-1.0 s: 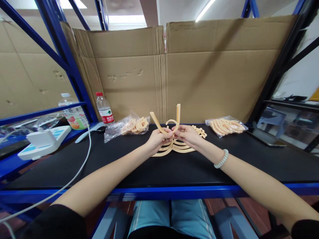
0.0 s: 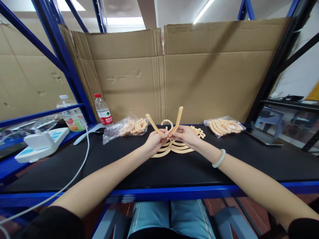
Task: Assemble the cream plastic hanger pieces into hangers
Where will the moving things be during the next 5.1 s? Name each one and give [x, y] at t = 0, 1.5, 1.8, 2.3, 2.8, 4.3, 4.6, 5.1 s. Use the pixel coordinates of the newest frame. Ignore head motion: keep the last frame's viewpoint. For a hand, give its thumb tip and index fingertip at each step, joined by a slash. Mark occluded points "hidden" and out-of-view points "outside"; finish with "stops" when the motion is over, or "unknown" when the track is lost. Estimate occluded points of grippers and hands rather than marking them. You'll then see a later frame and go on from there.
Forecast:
cream plastic hanger: [167, 133] [168, 134] [168, 132] [168, 132] [168, 134] [172, 126] [172, 139] [171, 145]
left hand: [169, 134]/[167, 133] [171, 131]/[167, 131] [168, 130]/[166, 130] [169, 131]/[168, 131] [171, 133]/[168, 132] [158, 125]/[157, 123] [154, 143]/[153, 140] [151, 156]/[150, 152]
right hand: [171, 134]/[170, 131] [170, 136]/[169, 133] [172, 133]/[172, 130] [173, 134]/[172, 130] [172, 134]/[172, 130] [186, 125]/[188, 123] [189, 136]/[189, 132] [190, 154]/[190, 149]

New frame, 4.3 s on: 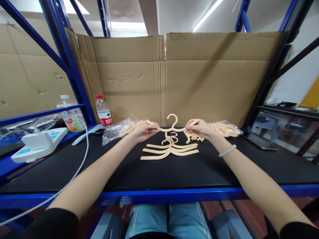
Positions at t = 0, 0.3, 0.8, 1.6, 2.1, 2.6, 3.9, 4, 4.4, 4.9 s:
cream plastic hanger: [172, 129] [172, 142] [170, 147] [170, 143] hidden hidden hidden hidden hidden hidden
cream hanger arm piece: [166, 134] [166, 134] [166, 134] [166, 134] [162, 135] [159, 136] [159, 137] [159, 138] [158, 140] [157, 141]
cream hanger hook piece: hidden [174, 133] [174, 133] [174, 133] [174, 123] [175, 116] [170, 138] [175, 136] [178, 134] [180, 135]
left hand: [158, 128]/[157, 125] [154, 145]/[153, 142] [150, 158]/[150, 154] [154, 148]/[151, 147] [167, 132]/[163, 131] [164, 131]/[164, 126] [166, 143]/[162, 132] [168, 146]/[166, 135] [169, 145]/[165, 144] [170, 148]/[166, 144]
right hand: [186, 128]/[187, 126] [188, 138]/[189, 135] [189, 157]/[189, 152] [183, 139]/[184, 139] [175, 133]/[172, 134] [177, 117]/[176, 117] [174, 144]/[175, 136] [175, 145]/[176, 136] [175, 145]/[174, 137] [173, 146]/[173, 143]

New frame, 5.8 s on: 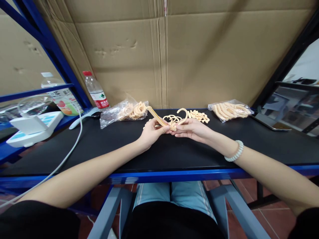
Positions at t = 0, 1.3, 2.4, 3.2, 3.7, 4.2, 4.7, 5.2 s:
cream hanger arm piece: [158, 118] [159, 119] [157, 117] [157, 118] [151, 117] stops
cream hanger hook piece: [183, 115] [182, 117] [181, 116] [170, 117] [165, 116] stops
right hand: [176, 127]/[173, 127] [176, 131]/[175, 129] [172, 128]/[175, 126] [178, 114]/[175, 118] [183, 119]/[176, 119] [175, 117]/[173, 119] [187, 120]/[178, 117] [190, 118]/[185, 120]

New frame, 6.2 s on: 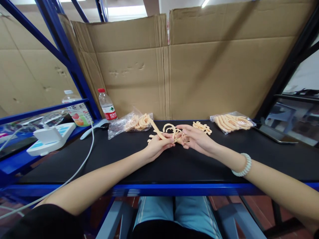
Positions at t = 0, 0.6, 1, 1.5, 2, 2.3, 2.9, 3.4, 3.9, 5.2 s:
cream hanger arm piece: [157, 129] [158, 131] [158, 131] [158, 131] [158, 131] [158, 132] [158, 132] [160, 131] [158, 129] [162, 134]
cream hanger arm piece: [183, 136] [177, 126] [187, 121] [185, 128] [184, 127] [181, 127] [183, 126] [180, 128] [177, 123] [186, 138]
right hand: [183, 133]/[178, 128] [181, 138]/[181, 132] [181, 135]/[181, 133] [178, 142]/[177, 138] [178, 141]/[177, 136] [178, 141]/[177, 136] [177, 141]/[178, 136] [174, 143]/[177, 139] [173, 139]/[177, 136] [189, 145]/[191, 143]

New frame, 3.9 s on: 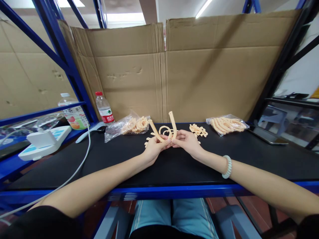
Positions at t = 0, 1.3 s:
cream hanger arm piece: [156, 131] [159, 137]
cream hanger arm piece: [174, 126] [182, 141]
right hand: [170, 142]/[174, 138] [185, 148]/[188, 145]

